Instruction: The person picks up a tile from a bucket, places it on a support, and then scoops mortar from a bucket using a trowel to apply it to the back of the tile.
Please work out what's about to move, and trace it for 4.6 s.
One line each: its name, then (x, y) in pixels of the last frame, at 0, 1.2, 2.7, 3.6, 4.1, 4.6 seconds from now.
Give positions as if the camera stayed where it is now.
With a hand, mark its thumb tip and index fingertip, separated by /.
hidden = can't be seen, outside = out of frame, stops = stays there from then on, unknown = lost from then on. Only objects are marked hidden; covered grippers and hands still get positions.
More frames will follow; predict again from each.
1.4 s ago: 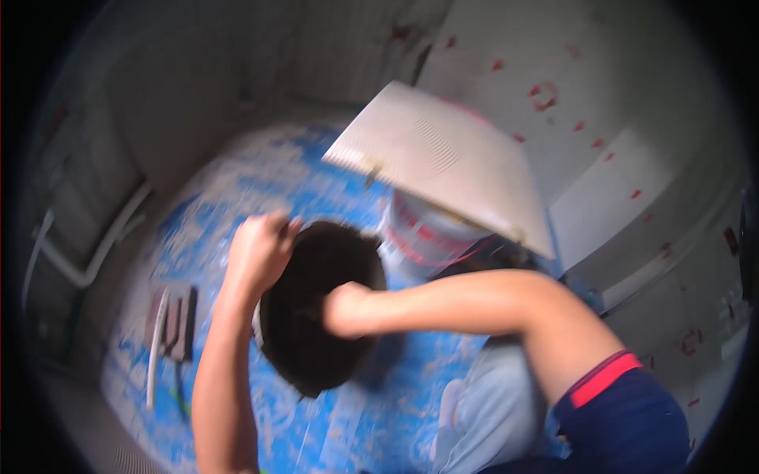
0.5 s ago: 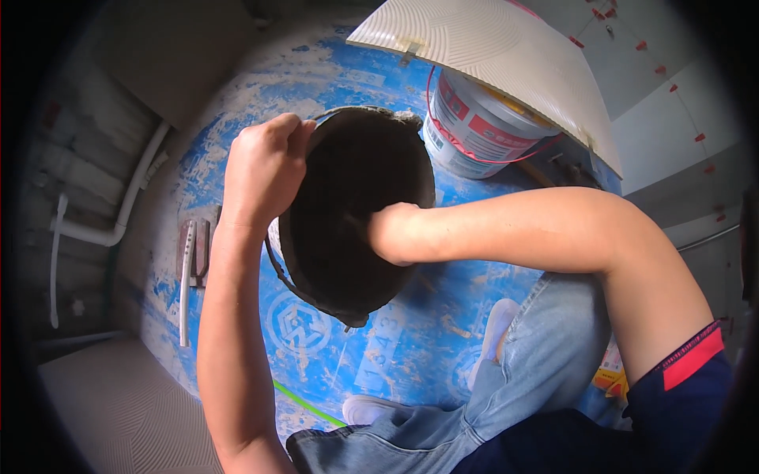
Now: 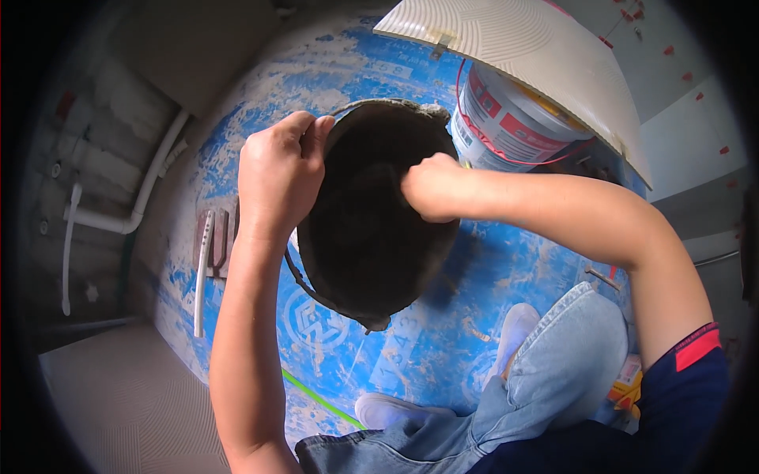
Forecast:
mortar-coated bucket: (374, 213) (397, 192) (383, 206) (414, 201) (408, 201) (375, 195)
trowel with green handle: (397, 184) (414, 258) hidden (423, 249) (390, 275) (437, 243)
left hand: (329, 117)/(314, 137) (326, 120)/(313, 138) (353, 128)/(343, 152) (363, 170)/(358, 172) (325, 155)/(321, 156) (288, 128)/(279, 143)
right hand: (429, 205)/(435, 203) (429, 283)/(430, 277) (428, 180)/(442, 184) (439, 268)/(449, 268) (404, 303)/(416, 301) (494, 303)/(496, 285)

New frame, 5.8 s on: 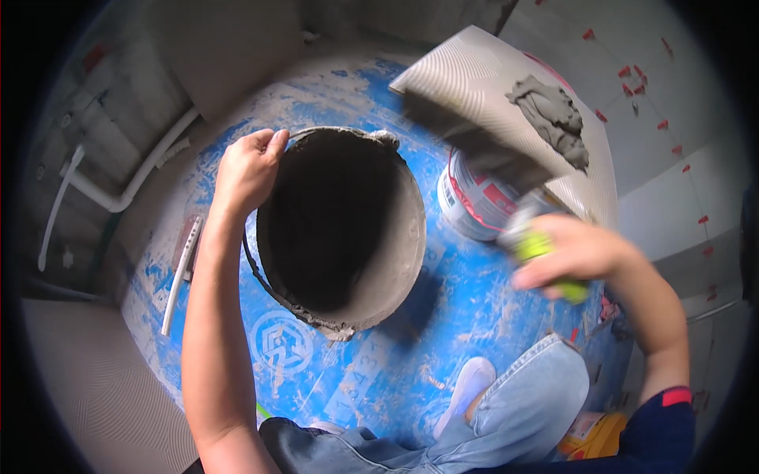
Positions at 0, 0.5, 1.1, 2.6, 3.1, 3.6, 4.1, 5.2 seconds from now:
mortar-coated bucket: (339, 230) (371, 243) (378, 246) (360, 244) (361, 245) (362, 253) (373, 267) (374, 254)
trowel with green handle: (510, 196) (389, 225) (361, 272) (382, 235) (383, 247) (416, 247) (426, 267) (363, 299)
left hand: (289, 130)/(277, 147) (338, 143)/(313, 163) (340, 146)/(321, 163) (344, 137)/(331, 148) (358, 136)/(344, 141) (367, 148)/(349, 149) (381, 196)/(357, 209) (302, 191)/(283, 213)
right hand: (522, 276)/(541, 269) (383, 233)/(388, 235) (401, 300)/(395, 294) (412, 282)/(416, 279) (412, 280)/(409, 277) (402, 255)/(413, 257) (416, 267)/(409, 261) (374, 330)/(383, 328)

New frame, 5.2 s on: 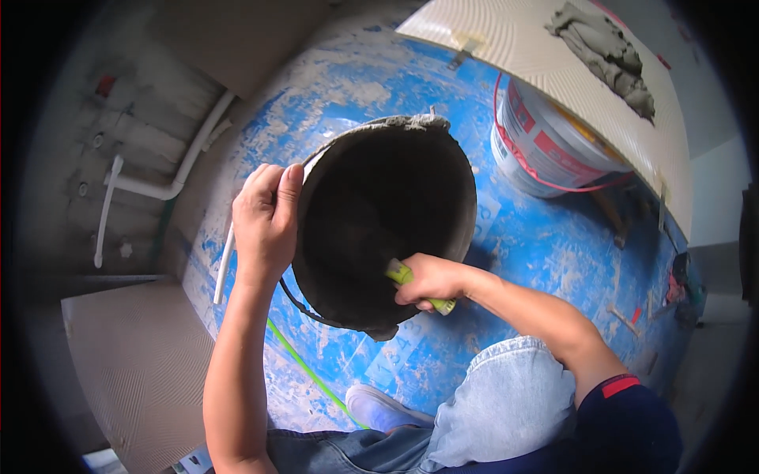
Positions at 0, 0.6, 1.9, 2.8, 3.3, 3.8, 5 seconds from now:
mortar-coated bucket: (384, 225) (336, 196) (395, 193) (367, 228) (354, 205) (339, 197) (352, 177)
trowel with green handle: (391, 268) (598, 133) (391, 168) (372, 291) (364, 265) hidden (702, 109)
left hand: (298, 169)/(286, 192) (229, 156)/(227, 177) (302, 113)/(301, 128) (269, 200)/(274, 219) (244, 184)/(258, 203) (224, 159)/(228, 177) (250, 257)/(246, 239)
right hand: (402, 301)/(412, 299) (650, 276)/(639, 256) (416, 201)/(425, 180) (363, 275)/(363, 300) (366, 250)/(367, 286) unknown

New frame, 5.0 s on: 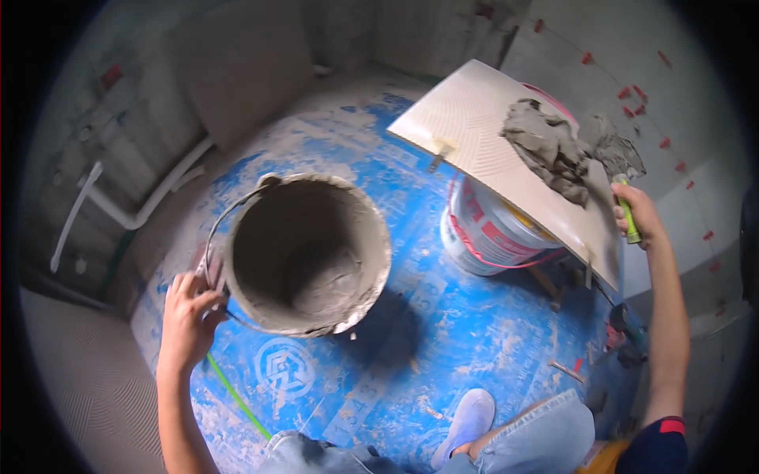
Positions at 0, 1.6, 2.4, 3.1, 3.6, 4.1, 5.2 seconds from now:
mortar-coated bucket: (308, 255) (293, 261) (292, 290) (283, 283) (301, 283) (291, 297) (288, 298)
trowel with green handle: (617, 172) (596, 275) (412, 272) (404, 276) (340, 283) (334, 322) (314, 311)
right hand: (609, 181)/(612, 195) (582, 318)/(587, 313) (438, 325)/(450, 307) (431, 305)/(446, 319) (359, 306)/(376, 293) (333, 320)/(373, 333) (352, 328)/(349, 318)

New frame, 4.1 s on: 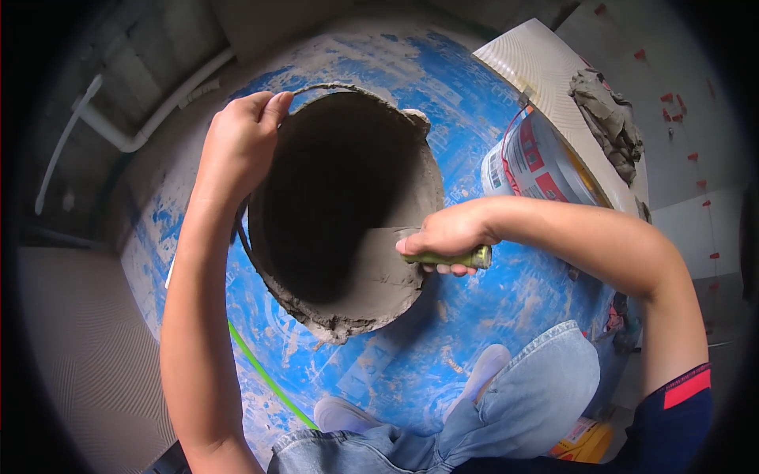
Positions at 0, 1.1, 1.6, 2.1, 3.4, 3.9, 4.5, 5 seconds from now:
mortar-coated bucket: (342, 213) (340, 213) (356, 219) (359, 224) (373, 230) (380, 244) (398, 233) (369, 219)
trowel with green handle: (401, 249) (367, 234) (383, 232) (391, 208) (413, 195) (409, 253) (393, 281) (509, 250)
left hand: (295, 91)/(280, 112) (297, 89)/(285, 105) (331, 94)/(313, 112) (343, 99)/(321, 119) (374, 112)/(354, 125) (366, 147)/(352, 155) (359, 143)/(351, 142) (283, 115)/(274, 139)
right hand: (402, 246)/(444, 268) (408, 260)/(405, 249) (416, 258)/(413, 248) (417, 234)/(407, 218) (430, 223)/(425, 202) (416, 253)/(423, 258) (399, 274)/(410, 302) (569, 272)/(538, 286)

